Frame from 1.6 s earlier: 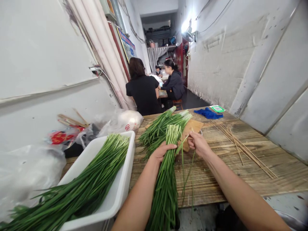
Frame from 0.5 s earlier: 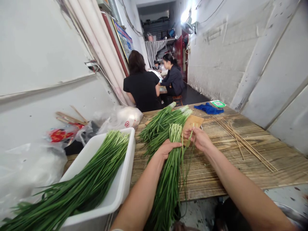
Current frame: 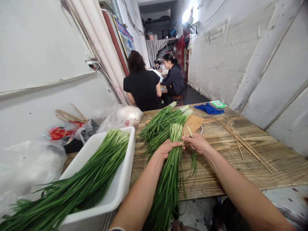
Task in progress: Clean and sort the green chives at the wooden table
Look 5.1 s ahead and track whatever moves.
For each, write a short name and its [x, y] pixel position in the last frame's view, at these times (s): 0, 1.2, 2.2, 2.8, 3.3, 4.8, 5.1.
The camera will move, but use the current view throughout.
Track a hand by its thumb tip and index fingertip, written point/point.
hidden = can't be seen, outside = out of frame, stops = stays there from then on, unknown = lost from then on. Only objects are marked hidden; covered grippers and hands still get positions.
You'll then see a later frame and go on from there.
left hand: [184, 144]/[183, 142] [183, 143]/[180, 143] [180, 143]/[178, 142] [179, 143]/[177, 140] [181, 144]/[179, 143] [184, 145]/[184, 143] [182, 142]/[181, 142]
right hand: [180, 137]/[187, 140] [185, 133]/[191, 136] stops

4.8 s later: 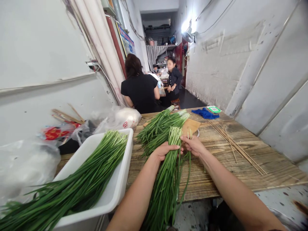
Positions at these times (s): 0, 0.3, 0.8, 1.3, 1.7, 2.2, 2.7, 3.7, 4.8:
small bunch of chive stalks: [189, 161] [188, 160] [187, 159] [188, 159] [191, 156] [196, 160] [193, 157] [196, 161] [196, 160]
right hand: [180, 137]/[183, 139] [182, 137]/[186, 140] [180, 139]/[181, 140] [181, 138]/[185, 140] [186, 132]/[186, 133] [184, 138]/[184, 142] [191, 129]/[190, 133] [185, 135]/[188, 141] [184, 138]/[186, 140]

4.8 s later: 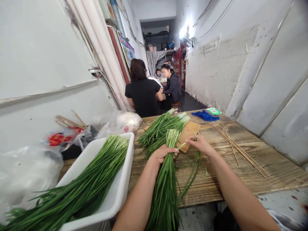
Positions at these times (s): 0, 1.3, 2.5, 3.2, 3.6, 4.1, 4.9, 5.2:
right hand: [185, 140]/[187, 142] [190, 132]/[193, 137] [190, 130]/[191, 139] [185, 139]/[186, 141] [185, 138]/[188, 140] [180, 142]/[188, 147] [186, 140]/[185, 137] [181, 142]/[180, 143]

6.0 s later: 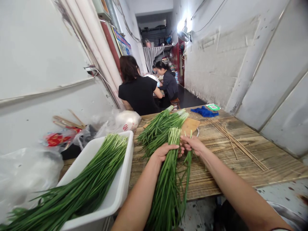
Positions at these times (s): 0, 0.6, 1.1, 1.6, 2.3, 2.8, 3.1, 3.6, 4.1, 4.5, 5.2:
small bunch of chive stalks: [189, 163] [189, 161] [189, 160] [192, 157] [202, 159] [193, 160] [198, 158] [197, 161] [195, 159] [195, 158] [196, 161]
left hand: [180, 147]/[181, 145] [181, 146]/[181, 147] [180, 144]/[179, 145] [180, 144]/[178, 145] [178, 147]/[176, 145] stops
right hand: [181, 136]/[185, 139] [182, 134]/[187, 139] [182, 134]/[186, 139] [189, 128]/[191, 132] [184, 141]/[184, 141] [184, 134]/[185, 136] [194, 126]/[194, 130] [184, 135]/[190, 139] [185, 135]/[187, 138] [188, 130]/[192, 135] [182, 135]/[183, 138]

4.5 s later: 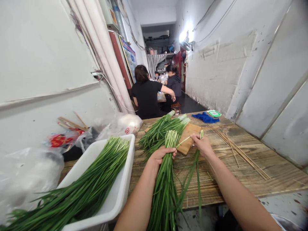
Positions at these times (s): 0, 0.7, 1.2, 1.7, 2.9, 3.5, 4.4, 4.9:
small bunch of chive stalks: [195, 164] [197, 167] [202, 168] [193, 165] [192, 169] [192, 167] [194, 165] [194, 164]
right hand: [189, 135]/[193, 140] [183, 141]/[184, 143] [184, 146]/[186, 148] [188, 136]/[189, 140] [182, 142]/[185, 145] [184, 140]/[188, 143] [190, 133]/[192, 140] [189, 136]/[193, 140]

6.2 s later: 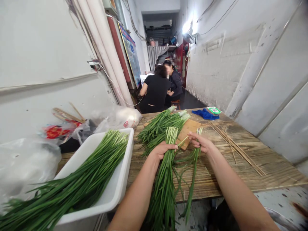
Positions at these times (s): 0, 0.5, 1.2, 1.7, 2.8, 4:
small bunch of chive stalks: [195, 161] [194, 163] [194, 162] [190, 155] [191, 162] [193, 159]
right hand: [188, 132]/[191, 136] [183, 138]/[188, 142] [188, 132]/[189, 137] [195, 127]/[197, 131] [184, 136]/[189, 139] [190, 129]/[190, 133]

